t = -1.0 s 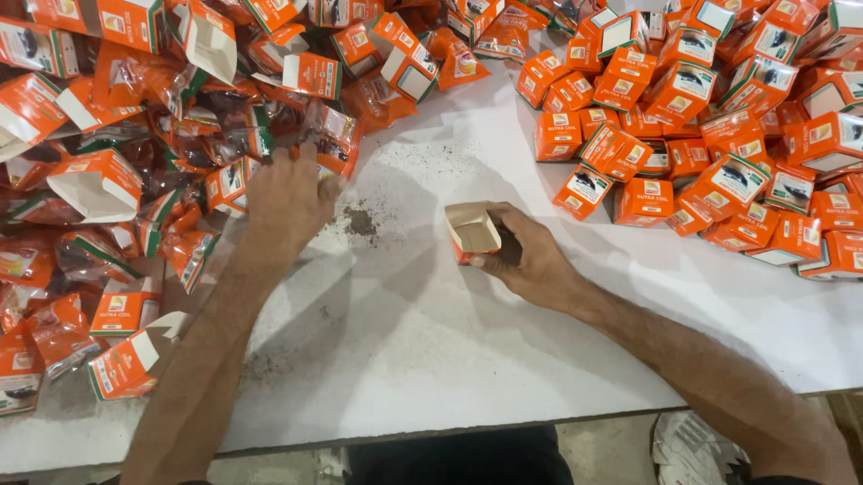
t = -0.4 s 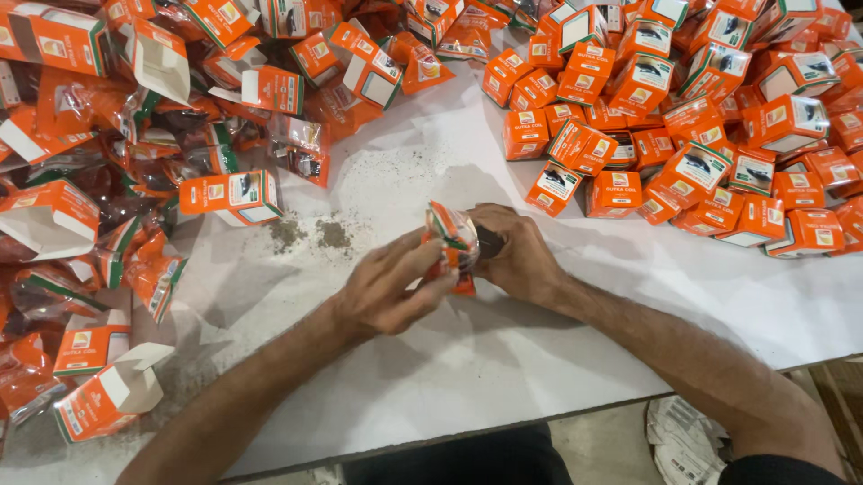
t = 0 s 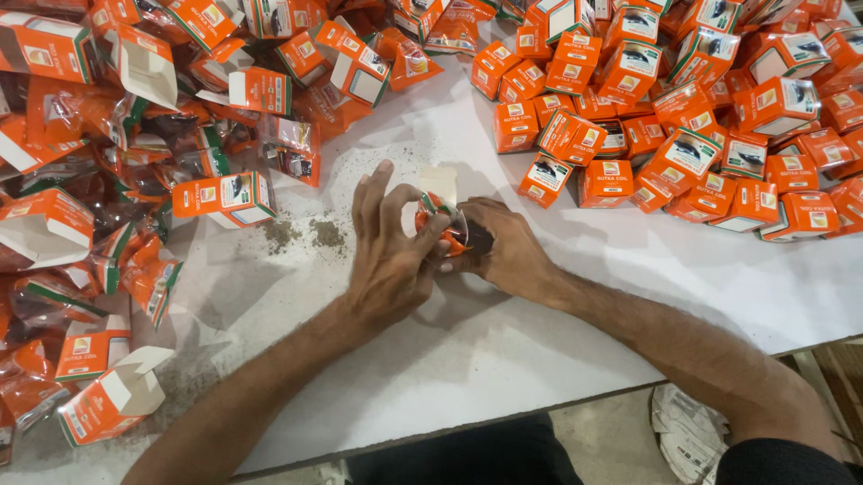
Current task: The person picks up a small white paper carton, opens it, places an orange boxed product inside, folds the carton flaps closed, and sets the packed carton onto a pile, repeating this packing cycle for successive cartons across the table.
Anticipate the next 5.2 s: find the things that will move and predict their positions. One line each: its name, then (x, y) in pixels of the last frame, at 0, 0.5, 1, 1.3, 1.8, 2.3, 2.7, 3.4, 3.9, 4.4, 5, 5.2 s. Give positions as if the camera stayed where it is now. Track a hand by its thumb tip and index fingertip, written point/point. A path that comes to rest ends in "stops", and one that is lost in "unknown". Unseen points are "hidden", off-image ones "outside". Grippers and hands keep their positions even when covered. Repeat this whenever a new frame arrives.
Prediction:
small orange carton: (446, 238) (438, 227) (432, 227) (431, 228) (439, 232) (462, 195) (465, 170) stops
small orange carton: (222, 198) (222, 198) (222, 198) (222, 198) (222, 198) (222, 198) (377, 220) (441, 236) (452, 254) (447, 247) (427, 234) (429, 235)
orange and clear plastic product pouch: (290, 148) (290, 148) (290, 148) (290, 148) (290, 148) (290, 148) (290, 148) (344, 189) (445, 241) (438, 240) (427, 238) (428, 239)
left hand: (445, 244)/(448, 223) (437, 222)/(419, 189) (417, 238)/(435, 213) (428, 227)/(437, 215) (432, 249)/(433, 231) (384, 236)/(383, 188) (381, 233)/(360, 204) (341, 201)/(340, 178) (437, 266)/(446, 234) (428, 244)/(418, 203) (405, 235)/(427, 219) (410, 226)/(418, 224)
right hand: (443, 271)/(448, 214) (446, 264)/(453, 205) (449, 262)/(439, 220) (449, 258)/(453, 233) (454, 258)/(467, 226) (472, 218)/(464, 175) (436, 271)/(426, 212) (442, 269)/(452, 216) (448, 270)/(453, 226) (440, 271)/(450, 220) (444, 270)/(433, 229) (446, 269)/(434, 230)

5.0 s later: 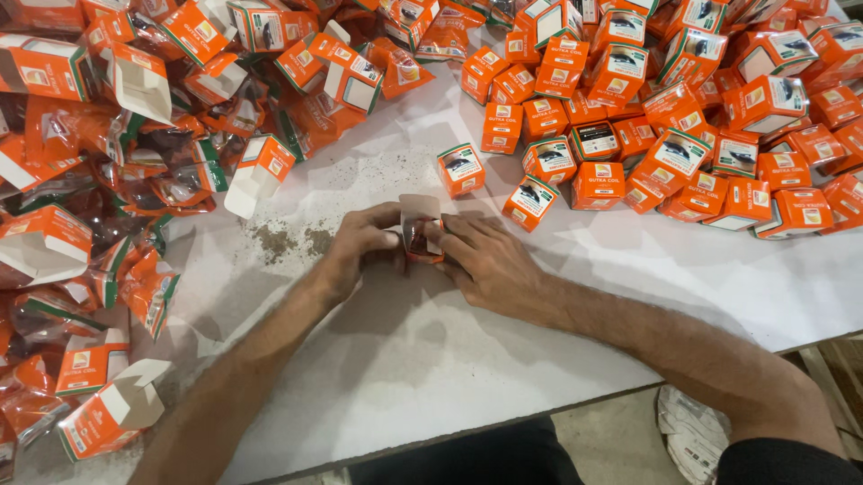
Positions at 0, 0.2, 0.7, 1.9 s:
small orange carton: (422, 234) (425, 236) (426, 242) (538, 209)
small orange carton: (260, 172) (260, 172) (260, 172) (329, 188)
left hand: (401, 237)/(423, 220) (407, 228)/(415, 226) (420, 256)/(431, 225) (326, 204)/(331, 182)
right hand: (443, 271)/(430, 230) (444, 270)/(431, 231) (444, 266)/(446, 230) (438, 263)/(441, 192)

